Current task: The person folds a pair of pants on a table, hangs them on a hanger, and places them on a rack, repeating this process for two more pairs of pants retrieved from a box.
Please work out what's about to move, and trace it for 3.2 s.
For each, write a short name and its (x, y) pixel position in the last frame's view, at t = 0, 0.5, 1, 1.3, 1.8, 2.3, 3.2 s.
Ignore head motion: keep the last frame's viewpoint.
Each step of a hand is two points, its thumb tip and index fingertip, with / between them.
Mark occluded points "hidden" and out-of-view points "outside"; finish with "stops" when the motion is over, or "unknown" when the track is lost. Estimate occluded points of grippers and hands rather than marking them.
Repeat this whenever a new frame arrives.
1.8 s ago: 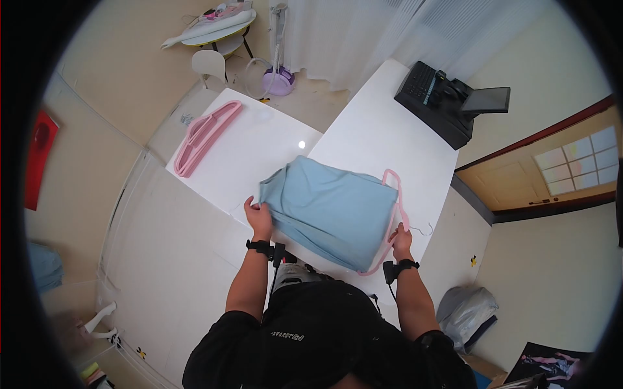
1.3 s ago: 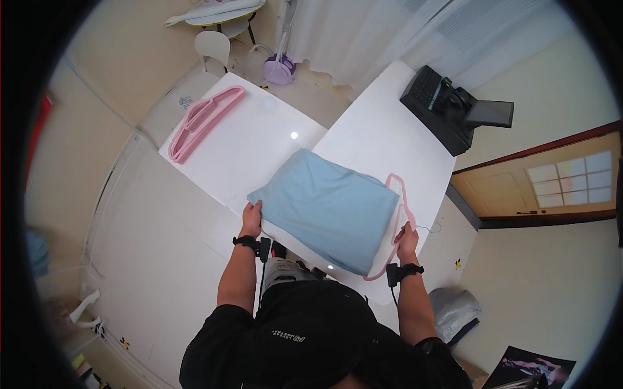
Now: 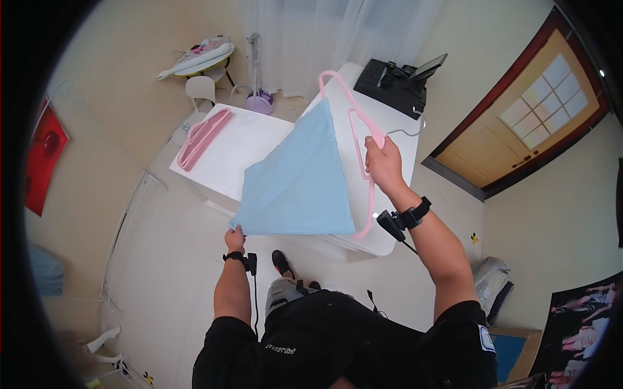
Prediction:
light blue pants: (297, 185) (189, 279) (126, 313) (100, 307) (86, 272) (46, 247) (44, 264)
pink hanger: (368, 138) (150, 217) (73, 285) (55, 293) (42, 259) hidden hidden
left hand: (239, 225)/(241, 227) (229, 277)/(224, 270) (137, 308)/(133, 302) (121, 314)/(113, 310) (123, 300)/(125, 297) (101, 291)/(99, 290) (67, 271)/(65, 270)
right hand: (368, 138)/(366, 147) (152, 217)/(163, 204) (72, 290)/(76, 279) (55, 297)/(57, 288) (41, 259)/(44, 253) unknown

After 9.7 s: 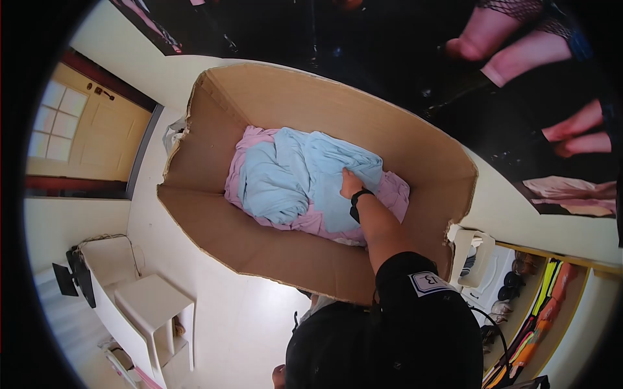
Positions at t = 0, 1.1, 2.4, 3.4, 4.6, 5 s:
light blue pants: (336, 175) (236, 221) (325, 203) (221, 310) (196, 357) (199, 372)
crumpled light blue garment: (274, 182) (234, 278) (284, 195) (284, 195) (284, 195) hidden
left hand: (282, 363)/(283, 362) (251, 341)/(249, 336) (291, 355)/(292, 353) (219, 340)/(221, 323) outside/(183, 382) outside
right hand: (344, 187)/(346, 168) (271, 182)/(269, 168) (319, 209)/(332, 194) outside (196, 387)/(183, 378) (190, 388)/(181, 381)

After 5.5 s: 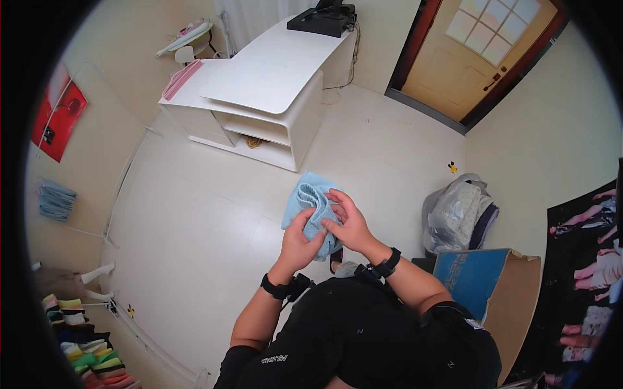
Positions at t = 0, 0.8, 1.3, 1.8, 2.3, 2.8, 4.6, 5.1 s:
light blue pants: (311, 209) (225, 138) (150, 128) (159, 88) (183, 55) (201, 31) (226, 13) (256, 8)
left hand: (323, 229)/(316, 210) (190, 134)/(191, 127) (135, 140)/(135, 135) (140, 90)/(138, 85) (183, 57)/(179, 47) (203, 38)/(200, 27) outside unknown
right hand: (324, 224)/(329, 192) (268, 112)/(263, 109) (174, 96)/(175, 93) (183, 61)/(187, 50) (189, 51)/(193, 48) (204, 32)/(208, 27) (280, 50)/(287, 47) unknown

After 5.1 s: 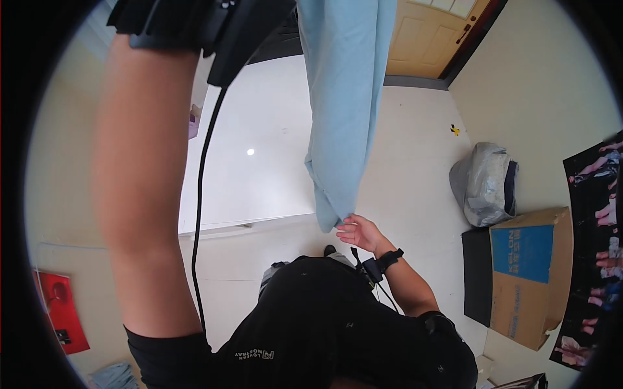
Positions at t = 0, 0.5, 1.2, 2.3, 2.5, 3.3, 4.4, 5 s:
light blue pants: (277, 109) (310, 72) (258, 135) (227, 161) (210, 126) (268, 154) (286, 135) (281, 146)

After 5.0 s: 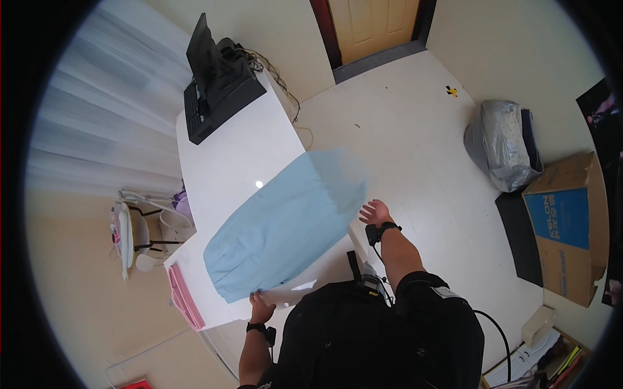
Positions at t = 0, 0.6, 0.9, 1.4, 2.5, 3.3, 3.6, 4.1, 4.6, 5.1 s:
light blue pants: (282, 224) (280, 229) (279, 228) (278, 229) (281, 227) (278, 232) (280, 233) (275, 235) stops
left hand: (275, 306)/(257, 290) (272, 302)/(257, 291) (272, 302)/(260, 292) (288, 285)/(278, 280) (280, 271)/(279, 268) (289, 286)/(279, 271) (291, 293)/(278, 276) (226, 297)/(214, 286) (186, 327)/(186, 329) (185, 327)/(186, 329)
right hand: (373, 200)/(366, 201) (348, 210)/(347, 218) (354, 203)/(352, 205) (344, 214)/(340, 219) (353, 208)/(346, 211) (354, 214)/(352, 215) (369, 214)/(368, 215) (372, 242)/(380, 243) (412, 261)/(399, 267) (380, 261)/(392, 261)

